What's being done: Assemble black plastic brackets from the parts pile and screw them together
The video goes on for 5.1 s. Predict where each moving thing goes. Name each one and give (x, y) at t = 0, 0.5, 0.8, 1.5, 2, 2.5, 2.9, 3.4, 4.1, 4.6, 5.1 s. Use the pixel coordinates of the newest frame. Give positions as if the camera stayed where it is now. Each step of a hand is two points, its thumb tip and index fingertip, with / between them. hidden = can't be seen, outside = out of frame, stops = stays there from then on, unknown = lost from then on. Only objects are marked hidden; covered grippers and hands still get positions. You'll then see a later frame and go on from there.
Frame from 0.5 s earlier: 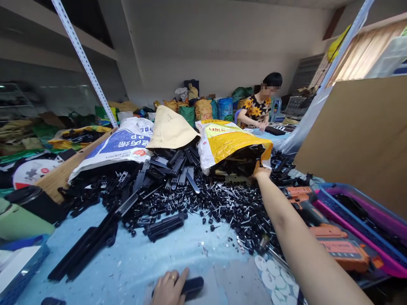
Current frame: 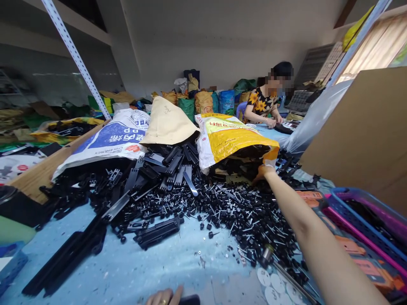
black plastic bracket with pivot arm: (181, 299) (181, 298) outside outside outside outside outside outside outside outside outside
black plastic bracket mating piece: hidden hidden (234, 192) outside outside outside outside outside outside outside outside
right hand: (251, 176)/(258, 171) (248, 186)/(247, 173) (242, 195)/(240, 190) outside outside outside (213, 262)/(212, 255) (215, 297)/(222, 299) (215, 301)/outside outside outside/(218, 289)

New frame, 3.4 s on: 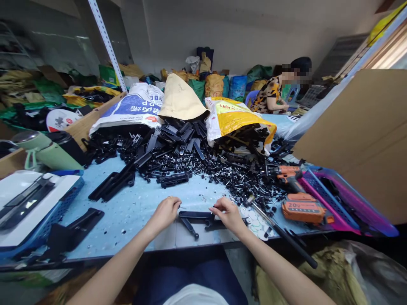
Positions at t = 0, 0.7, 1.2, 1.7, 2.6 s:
black plastic bracket with pivot arm: (194, 215) (196, 216) (196, 216) (200, 219) (197, 251)
black plastic bracket mating piece: (221, 225) (221, 225) (219, 224) (222, 223) (213, 256)
left hand: (180, 201)/(183, 206) (174, 214)/(183, 216) (183, 213)/(185, 213) (211, 229)/(210, 213) (189, 232)/(194, 245)
right hand: (213, 208)/(217, 210) (213, 209)/(215, 214) (214, 216)/(210, 212) (217, 227)/(214, 210) (222, 235)/(216, 242)

